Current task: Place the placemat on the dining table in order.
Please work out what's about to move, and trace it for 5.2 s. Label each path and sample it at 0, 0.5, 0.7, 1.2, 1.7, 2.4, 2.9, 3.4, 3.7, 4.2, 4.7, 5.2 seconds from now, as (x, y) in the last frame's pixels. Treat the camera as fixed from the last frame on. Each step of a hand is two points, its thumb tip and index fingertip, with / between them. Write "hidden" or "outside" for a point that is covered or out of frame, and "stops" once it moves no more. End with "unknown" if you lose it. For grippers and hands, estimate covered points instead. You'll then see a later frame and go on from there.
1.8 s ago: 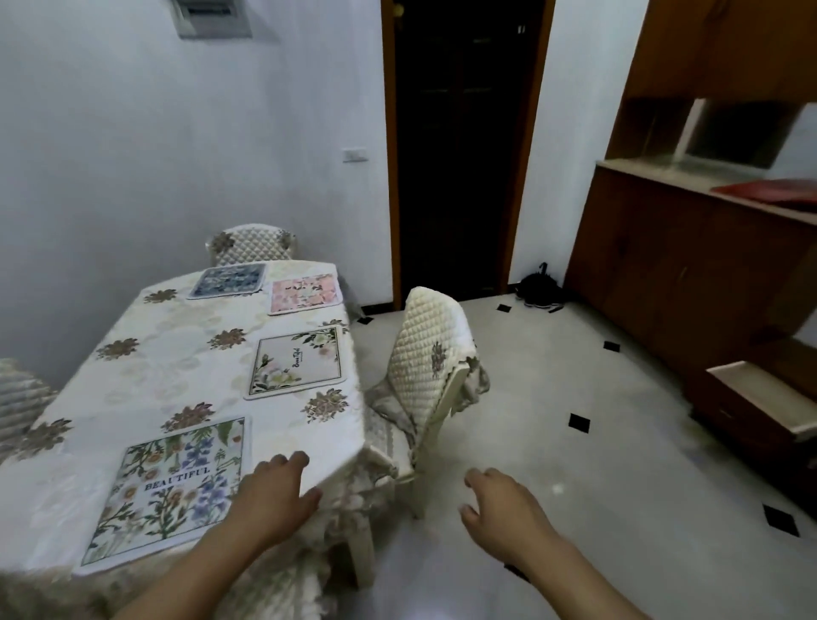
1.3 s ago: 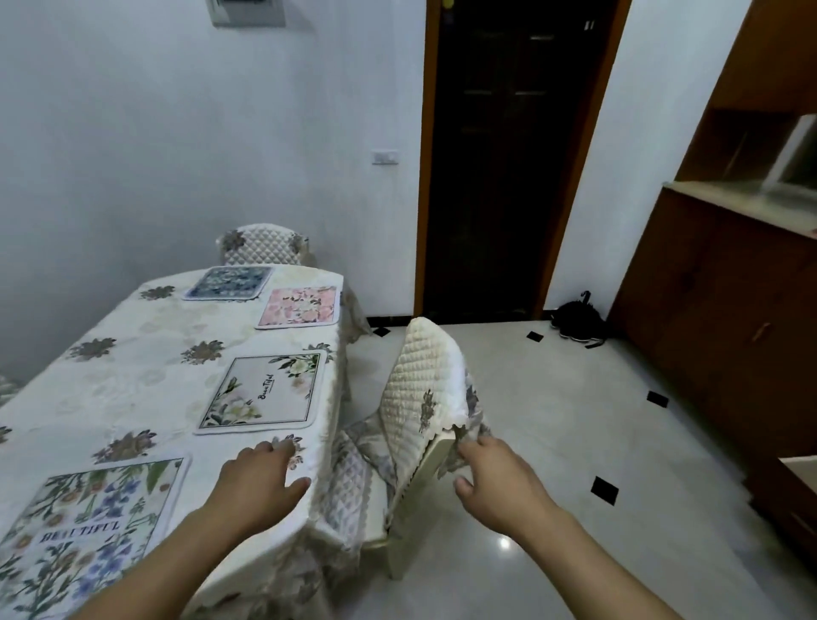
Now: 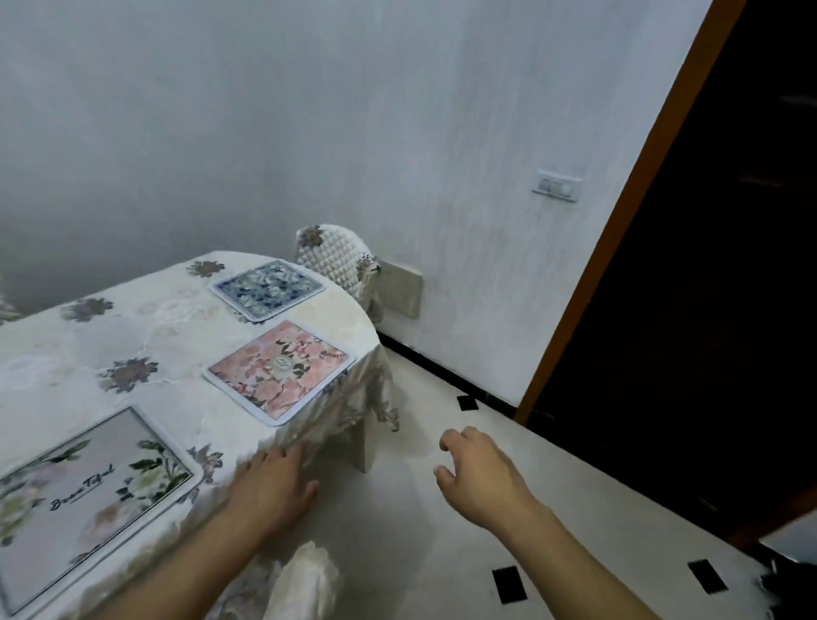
pink floral placemat: (281, 368) (281, 368) (281, 368) (281, 368) (283, 360) (342, 230) (342, 204) (295, 194) (271, 194) (246, 189) (199, 192) (143, 179)
left hand: (318, 481)/(303, 452) (332, 365)/(311, 354) (327, 353)/(305, 348) (271, 372)/(248, 373) (241, 377)/(248, 383) (320, 225)/(325, 231) (325, 205)/(332, 208) (283, 196)/(288, 200) (269, 191)/(276, 195) (258, 188)/(270, 183) (213, 194)/(223, 189) (165, 180)/(176, 174)
right hand: (437, 457)/(441, 437) (412, 331)/(409, 327) (389, 308)/(387, 305) (325, 320)/(328, 319) (319, 326)/(325, 318) (371, 207)/(377, 214) (360, 180)/(368, 183) (305, 171)/(314, 171) (272, 174)/(280, 176) (231, 171)/(240, 174) (180, 176)/(189, 177) (115, 164)/(122, 167)

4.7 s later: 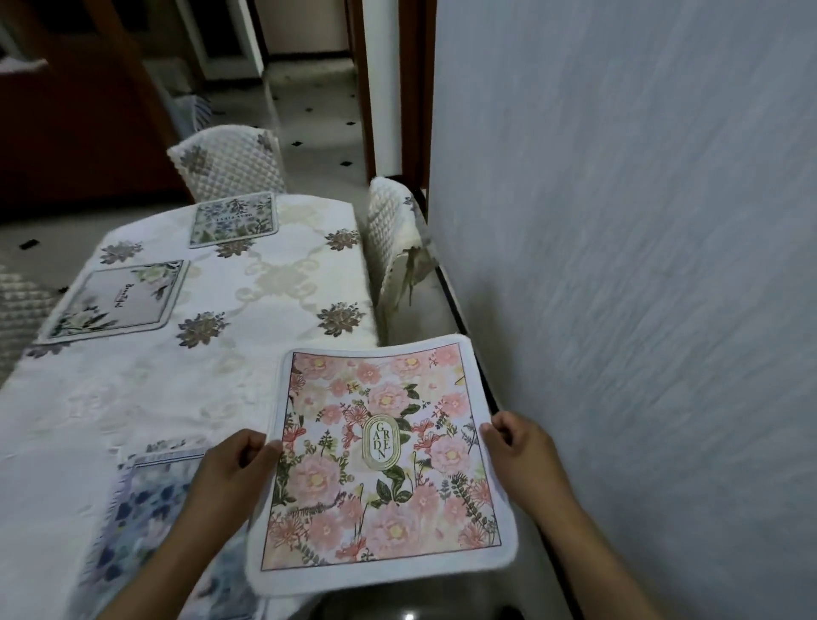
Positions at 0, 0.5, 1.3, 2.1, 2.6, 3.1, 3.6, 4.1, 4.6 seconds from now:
pink floral placemat: (380, 444) (462, 348) (344, 233) (303, 248) (302, 272) stops
left hand: (276, 444)/(253, 469) (385, 362)/(379, 378) (308, 259)/(306, 260) (303, 266)/(311, 266) (304, 291)/(308, 292) (328, 271)/(308, 277) (333, 279)/(314, 291) (274, 274)/(244, 275) (260, 294)/(237, 308)
right hand: (484, 424)/(492, 449) (543, 308)/(552, 324) (377, 189)/(389, 189) (304, 214)/(313, 204) (304, 234)/(311, 231) (327, 267)/(307, 271) (325, 249)/(306, 249) (261, 262)/(243, 269) (269, 250)/(251, 246)

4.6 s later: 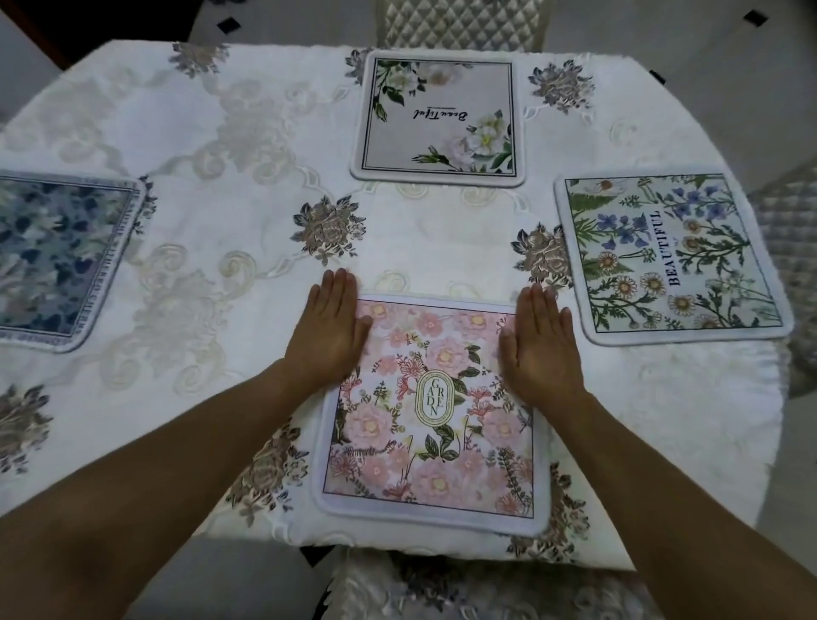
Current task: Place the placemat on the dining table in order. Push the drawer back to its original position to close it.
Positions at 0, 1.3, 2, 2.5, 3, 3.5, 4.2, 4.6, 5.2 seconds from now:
left hand: (364, 315)/(346, 278) (592, 467)/(566, 436) outside outside outside outside outside outside outside
right hand: (508, 329)/(531, 293) outside outside outside outside outside outside outside outside

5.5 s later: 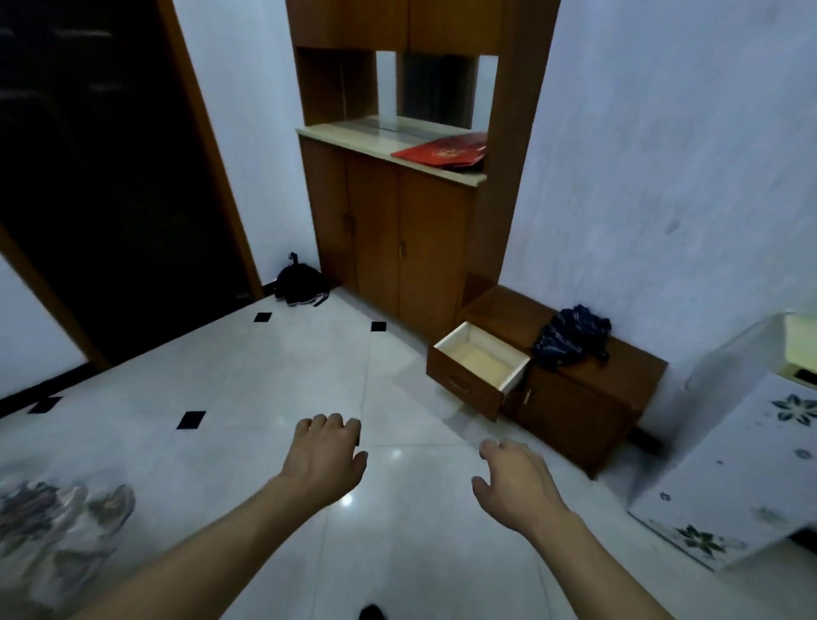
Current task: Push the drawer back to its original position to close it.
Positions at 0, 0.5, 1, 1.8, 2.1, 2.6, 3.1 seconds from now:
left hand: (364, 450)/(351, 434) (444, 307)/(438, 299) (463, 274)/(458, 273) (456, 313)/(452, 317) (454, 342)/(452, 342) (447, 356)/(446, 354) (466, 339)/(466, 341)
right hand: (473, 472)/(481, 453) (505, 328)/(512, 325) (501, 289)/(507, 289) (482, 327)/(483, 333) (477, 358)/(476, 360) (474, 377)/(474, 376) (492, 361)/(493, 357)

